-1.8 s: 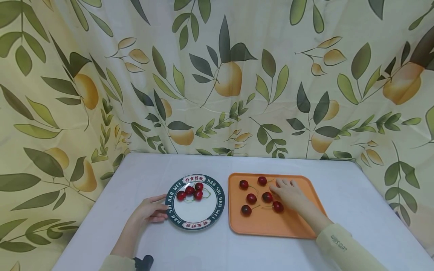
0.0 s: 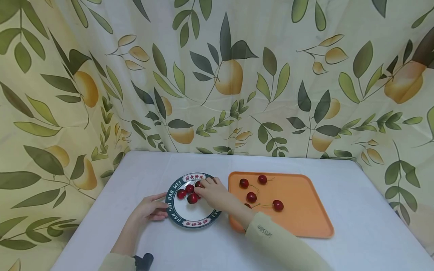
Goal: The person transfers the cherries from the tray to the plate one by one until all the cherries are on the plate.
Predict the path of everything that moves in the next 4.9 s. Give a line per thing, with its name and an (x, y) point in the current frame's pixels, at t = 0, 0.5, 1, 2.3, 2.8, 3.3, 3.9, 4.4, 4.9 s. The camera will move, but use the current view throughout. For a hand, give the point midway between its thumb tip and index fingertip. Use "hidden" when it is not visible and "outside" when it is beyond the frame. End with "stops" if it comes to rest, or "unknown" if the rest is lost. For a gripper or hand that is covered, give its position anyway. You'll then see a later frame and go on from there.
red cherry: (193, 198) (183, 203) (180, 204) stops
right hand: (206, 195) (197, 199) (195, 201) (231, 190) (254, 191) (264, 192) (268, 193) (266, 196) (264, 195)

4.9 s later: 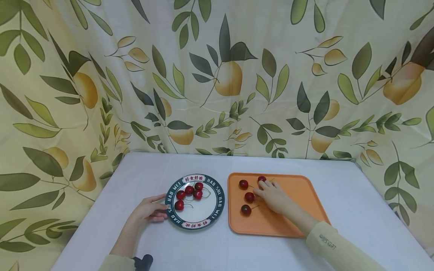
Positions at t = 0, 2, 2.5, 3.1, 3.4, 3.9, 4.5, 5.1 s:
red cherry: (249, 197) (188, 200) stops
right hand: (263, 196) (201, 198) (200, 200) (206, 196) (216, 191) (238, 183) (262, 177) (275, 178)

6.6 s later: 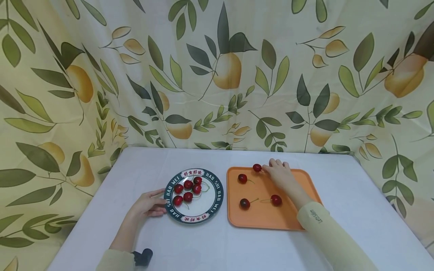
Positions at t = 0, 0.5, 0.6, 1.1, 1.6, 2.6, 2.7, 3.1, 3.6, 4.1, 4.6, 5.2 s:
red cherry: (257, 168) (236, 167) (231, 168) (214, 175) (205, 183) (206, 187) stops
right hand: (272, 172) (251, 172) (247, 173) (230, 178) (221, 183) (224, 183) (226, 181) (242, 176) (261, 186) (268, 199) (275, 195) (283, 192)

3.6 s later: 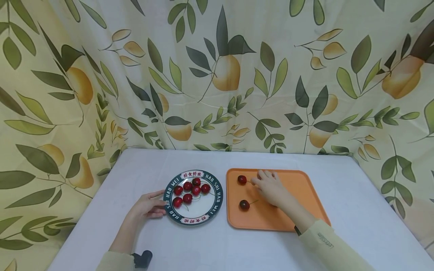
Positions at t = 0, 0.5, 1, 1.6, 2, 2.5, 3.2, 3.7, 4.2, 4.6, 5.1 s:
red cherry: (275, 201) (275, 201) (275, 201) (276, 202) (275, 202) (272, 200) (253, 192) (232, 190) (208, 194) (200, 198) (197, 202)
right hand: (261, 187) (267, 200) (275, 196) (282, 193) (284, 194) (285, 195) (269, 191) (248, 191) (224, 194) (215, 197) (210, 200)

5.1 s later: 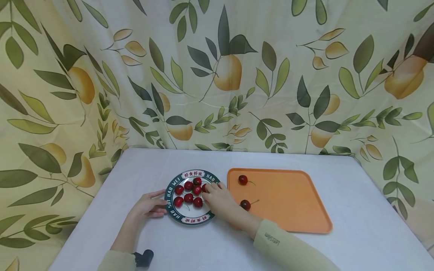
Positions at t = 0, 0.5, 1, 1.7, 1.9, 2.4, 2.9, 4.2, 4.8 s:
red cherry: (243, 180) (243, 180) (243, 180) (243, 180) (243, 180) (242, 180) (243, 179) (238, 177) (221, 182)
right hand: (211, 200) (211, 201) (221, 192) (245, 179) (249, 180) (255, 180) (257, 179) (253, 179) (236, 183)

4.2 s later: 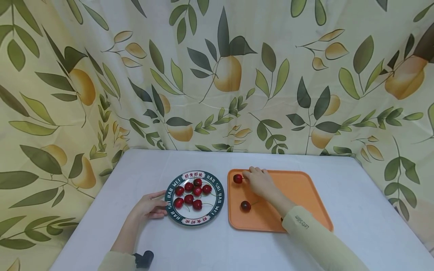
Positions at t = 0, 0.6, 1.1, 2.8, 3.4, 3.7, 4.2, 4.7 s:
red cherry: (238, 178) (221, 183) (211, 193) (206, 198) stops
right hand: (253, 180) (236, 184) (225, 191) (230, 189) (247, 192) (255, 194) (260, 202) (262, 202)

